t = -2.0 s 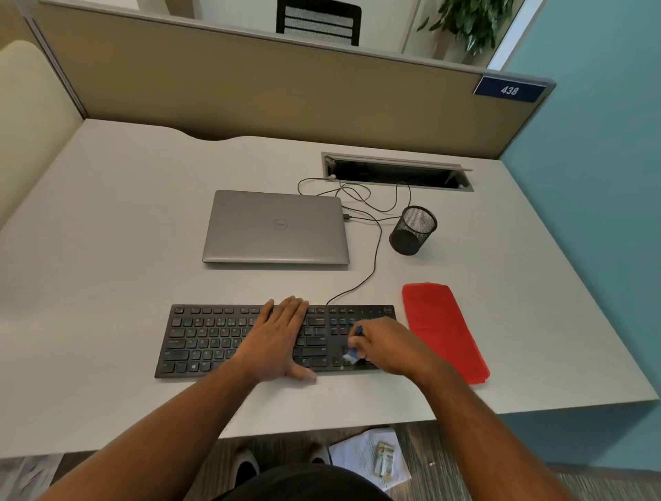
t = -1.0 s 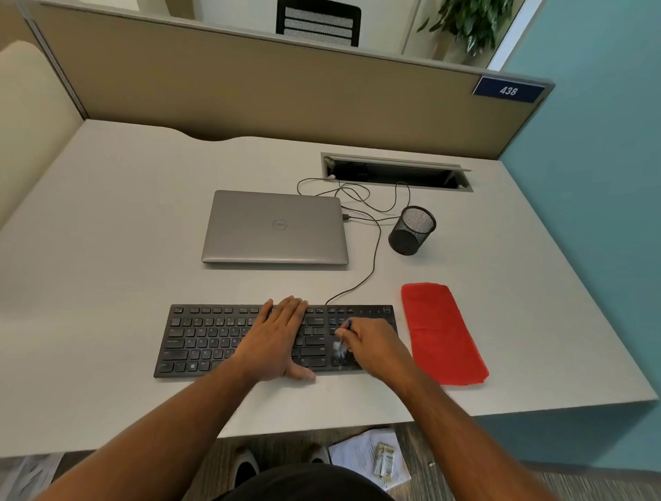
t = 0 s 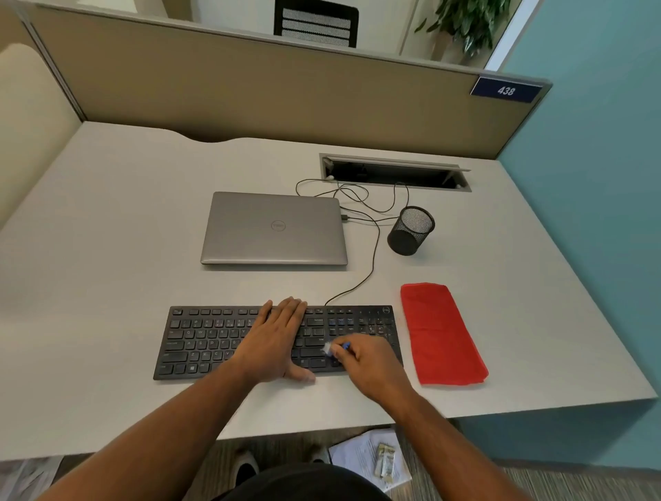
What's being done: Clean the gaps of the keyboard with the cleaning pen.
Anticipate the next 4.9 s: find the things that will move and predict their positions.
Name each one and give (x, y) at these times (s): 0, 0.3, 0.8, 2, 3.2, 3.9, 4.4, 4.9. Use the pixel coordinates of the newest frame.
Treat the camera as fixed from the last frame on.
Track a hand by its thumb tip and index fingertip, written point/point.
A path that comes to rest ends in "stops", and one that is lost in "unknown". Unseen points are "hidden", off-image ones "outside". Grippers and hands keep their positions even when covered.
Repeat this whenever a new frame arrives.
blue cleaning pen with brush tip: (339, 348) (336, 370) (342, 366) (351, 354) (372, 366) (362, 367) (347, 371) (352, 366)
right hand: (332, 344)/(329, 344) (333, 366)/(328, 370) (337, 362)/(332, 364) (348, 348)/(343, 359) (371, 357)/(364, 371) (360, 362)/(355, 372) (342, 368)/(336, 368) (351, 362)/(343, 367)

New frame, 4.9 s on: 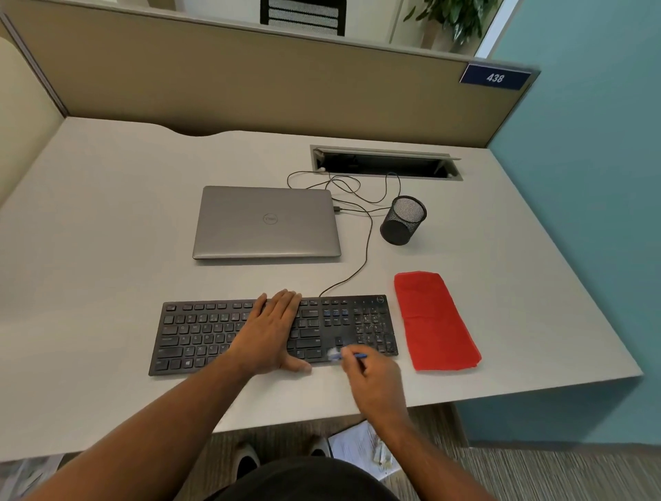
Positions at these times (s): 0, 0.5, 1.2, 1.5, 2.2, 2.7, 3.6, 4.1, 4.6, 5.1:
blue cleaning pen with brush tip: (348, 355) (345, 358) (348, 342) (354, 330) (379, 313) (379, 290) (367, 314) (378, 312) (383, 294) (375, 306)
right hand: (346, 351)/(339, 356) (344, 356)/(338, 353) (350, 336)/(342, 344) (352, 329)/(346, 332) (379, 305)/(371, 314) (376, 286)/(372, 293) (366, 305)/(363, 313) (379, 307)/(370, 312) (381, 293)/(375, 304) (374, 305)/(372, 312)

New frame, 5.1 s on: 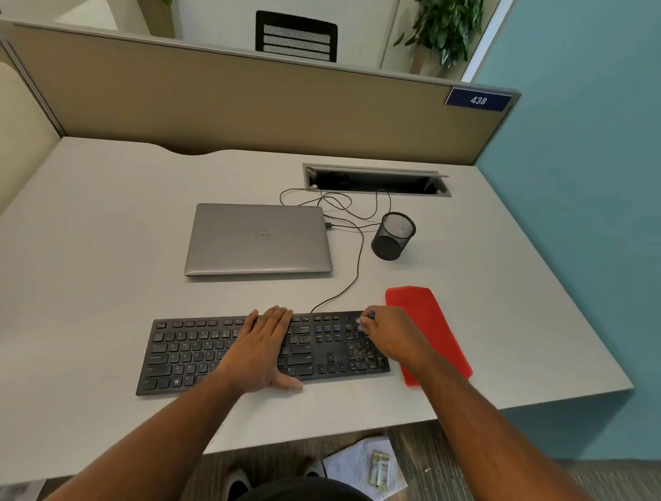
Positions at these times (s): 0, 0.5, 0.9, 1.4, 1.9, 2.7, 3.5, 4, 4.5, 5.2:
blue cleaning pen with brush tip: (366, 321) (377, 332) (381, 331) (390, 326) (377, 325) (393, 335) (367, 333) (360, 335) (366, 328) (365, 336)
right hand: (364, 320)/(362, 327) (378, 324)/(377, 340) (384, 327)/(380, 341) (390, 325)/(384, 332) (377, 326)/(370, 331) (392, 327)/(390, 346) (366, 331)/(361, 333) (361, 336)/(352, 336) (365, 327)/(361, 334) (365, 330)/(368, 350)

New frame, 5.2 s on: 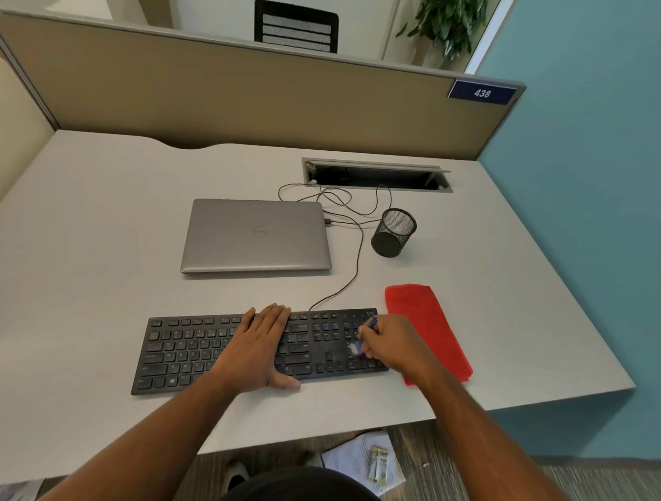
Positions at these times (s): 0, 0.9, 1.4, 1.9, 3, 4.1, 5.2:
blue cleaning pen with brush tip: (364, 336) (363, 335) (380, 333) (382, 340) (376, 323) (382, 348) (379, 342)
right hand: (364, 329)/(367, 349) (361, 330)/(356, 343) (376, 332)/(369, 331) (376, 339)/(371, 342) (376, 322)/(368, 332) (384, 340)/(390, 361) (379, 340)/(372, 339)

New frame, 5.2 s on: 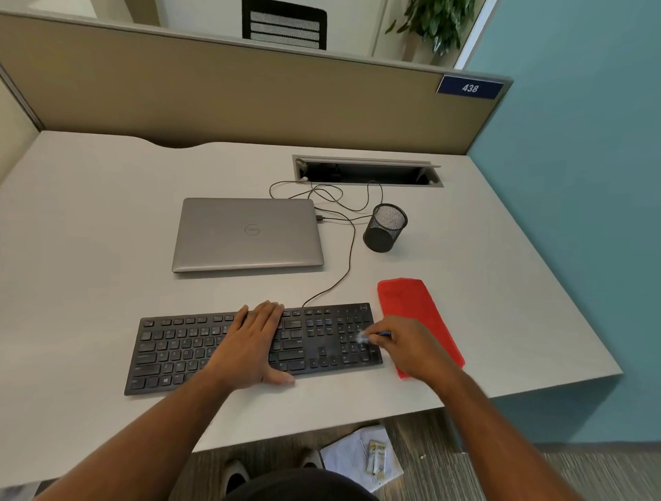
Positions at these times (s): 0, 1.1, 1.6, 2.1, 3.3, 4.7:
blue cleaning pen with brush tip: (372, 336) (348, 337) (345, 361) (355, 349) (380, 359) (401, 351)
right hand: (371, 334)/(365, 333) (343, 338)/(342, 348) (339, 365)/(350, 384) (353, 343)/(362, 362) (379, 356)/(380, 377) (396, 352)/(388, 361)

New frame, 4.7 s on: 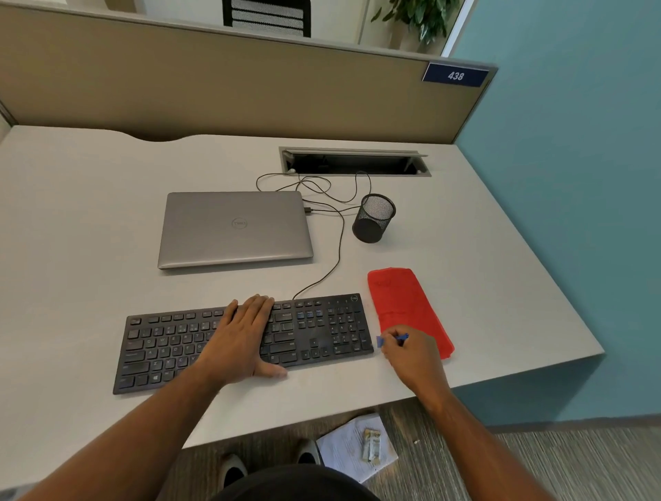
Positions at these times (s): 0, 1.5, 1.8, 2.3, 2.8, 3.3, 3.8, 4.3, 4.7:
blue cleaning pen with brush tip: (391, 339) (376, 334) (373, 330) (367, 332) (359, 320) (347, 332) (343, 333) (348, 341) (376, 349)
right hand: (386, 340)/(379, 349) (374, 333)/(363, 341) (372, 329)/(367, 345) (366, 327)/(372, 348) (357, 318)/(355, 334) (343, 326)/(350, 342) (338, 328)/(337, 343) (342, 338)/(338, 350) (370, 344)/(359, 348)

